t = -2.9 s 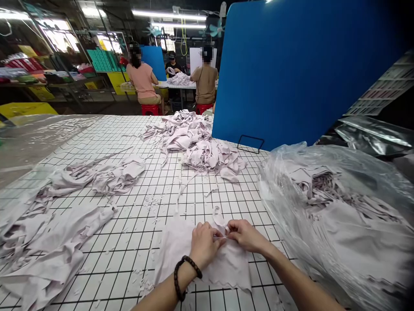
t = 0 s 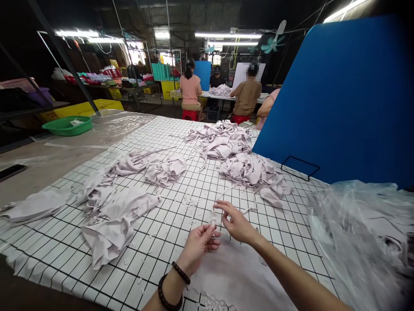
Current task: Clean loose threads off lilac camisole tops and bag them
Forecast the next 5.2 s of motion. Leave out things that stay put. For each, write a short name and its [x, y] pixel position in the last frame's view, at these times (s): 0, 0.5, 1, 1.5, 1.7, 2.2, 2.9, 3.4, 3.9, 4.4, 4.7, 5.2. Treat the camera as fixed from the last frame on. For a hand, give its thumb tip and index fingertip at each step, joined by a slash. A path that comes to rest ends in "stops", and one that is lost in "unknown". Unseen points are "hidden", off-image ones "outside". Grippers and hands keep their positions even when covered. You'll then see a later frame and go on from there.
lilac camisole top: [233, 275] [236, 277] [237, 279] [240, 281] stops
left hand: [214, 225]/[217, 229] [219, 245]/[215, 237] [219, 239]/[220, 243] [231, 257]/[227, 245] [230, 255]/[227, 248] [231, 253]/[228, 250] [231, 250]/[226, 250] [232, 250]/[228, 251] [232, 250]/[228, 250] [231, 252]/[226, 253] [224, 250]/[222, 237] [239, 289]/[236, 251]
right hand: [222, 217]/[213, 205] [219, 237]/[220, 240] [224, 237]/[223, 241] [236, 241]/[233, 244] [240, 248]/[236, 250] [237, 252]/[235, 251] [229, 255]/[232, 249] [233, 253]/[233, 249] [232, 255]/[233, 250] [231, 249]/[229, 248] [245, 227]/[239, 214] [226, 219]/[226, 219]

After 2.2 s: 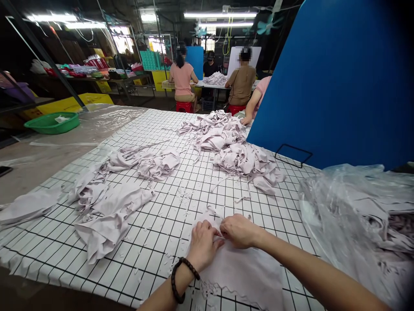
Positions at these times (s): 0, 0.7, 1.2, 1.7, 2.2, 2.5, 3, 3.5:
left hand: [224, 241]/[221, 237] [223, 237]/[219, 238] [225, 237]/[221, 239] [224, 238]/[221, 238] [224, 239]/[219, 241] [217, 238]/[215, 226] [231, 272]/[228, 239] [230, 273]/[227, 237]
right hand: [229, 239]/[227, 238] [222, 242]/[225, 237] [225, 241]/[226, 237] [224, 242]/[226, 238] [223, 236]/[222, 236] [237, 216]/[232, 204] [219, 209]/[219, 209] [217, 200]/[217, 194]

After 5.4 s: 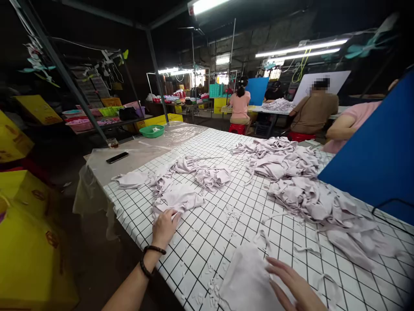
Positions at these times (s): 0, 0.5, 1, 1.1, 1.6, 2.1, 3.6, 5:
lilac camisole top: [169, 207] [228, 200] [241, 207] [239, 215] [227, 230] [230, 218] [225, 188] [227, 196]
left hand: [181, 211]/[179, 211] [220, 173]/[219, 176] [227, 197]/[225, 190] [224, 210]/[223, 201] [204, 243]/[210, 230] [213, 225]/[215, 223] [194, 175]/[193, 170] [192, 188]/[200, 177]

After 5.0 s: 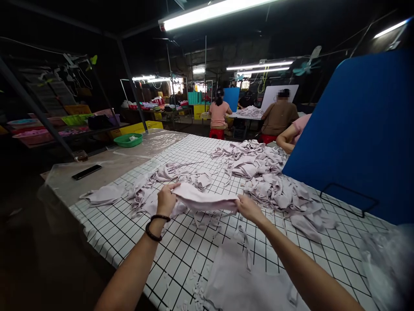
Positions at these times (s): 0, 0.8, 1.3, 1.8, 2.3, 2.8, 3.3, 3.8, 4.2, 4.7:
lilac camisole top: [206, 200] [204, 226] [209, 220] [212, 214] [201, 223] [188, 215] [190, 203] [205, 214] [195, 217] [194, 201]
left hand: [172, 198]/[180, 185] [188, 224]/[189, 216] [192, 215]/[186, 217] [217, 201]/[210, 190] [205, 207]/[200, 203] [194, 185]/[191, 182] [196, 174]/[193, 170] [205, 194]/[203, 182] [201, 185]/[205, 184] [181, 163]/[184, 164]
right hand: [237, 201]/[238, 207] [219, 213]/[217, 212] [235, 206]/[229, 201] [219, 194]/[224, 198] [211, 212]/[208, 202] [198, 203]/[193, 200] [197, 197]/[194, 190] [204, 186]/[201, 188] [206, 203]/[202, 197] [215, 228]/[211, 224]

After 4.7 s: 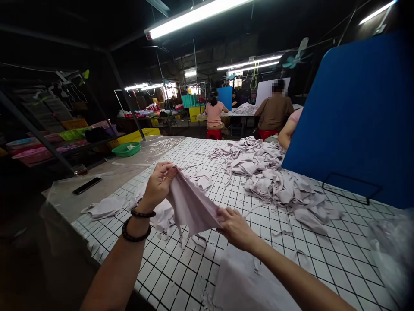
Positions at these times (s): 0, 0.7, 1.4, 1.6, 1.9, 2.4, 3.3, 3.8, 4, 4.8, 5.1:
lilac camisole top: [193, 206] [248, 191] [288, 184] [300, 192] [305, 205] [301, 215] [310, 170] [302, 194] [287, 267] [277, 310] [279, 308]
left hand: [176, 169]/[179, 169] [212, 157]/[217, 153] [239, 162]/[243, 149] [247, 173]/[251, 158] [251, 189]/[257, 173] unknown
right hand: [217, 231]/[214, 226] [291, 205]/[288, 206] [358, 187]/[365, 187] [375, 188]/[377, 190] [367, 196]/[361, 196] [360, 211]/[376, 212] [373, 173]/[384, 167] [363, 208]/[373, 213] [355, 289]/[356, 298] outside outside

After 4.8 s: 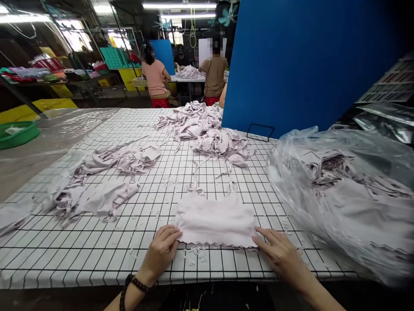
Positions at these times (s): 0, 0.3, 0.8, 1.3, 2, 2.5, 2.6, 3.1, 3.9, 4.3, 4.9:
left hand: [175, 239]/[184, 234] [182, 240]/[190, 230] [243, 206]/[243, 202] [242, 208]/[239, 202] [232, 191]/[236, 195] [235, 204]/[233, 209] [230, 210]/[227, 206] [228, 213]/[225, 211] [227, 211]/[225, 212] [226, 208]/[222, 200] [203, 192]/[200, 191]
right hand: [265, 245]/[252, 237] [258, 233]/[250, 227] [227, 174]/[230, 174] [234, 159]/[233, 161] [238, 185]/[226, 182] [235, 201]/[235, 203] [235, 202]/[235, 205] [230, 205]/[228, 208] [233, 208]/[233, 212] [227, 180]/[219, 177] [194, 164]/[195, 166]

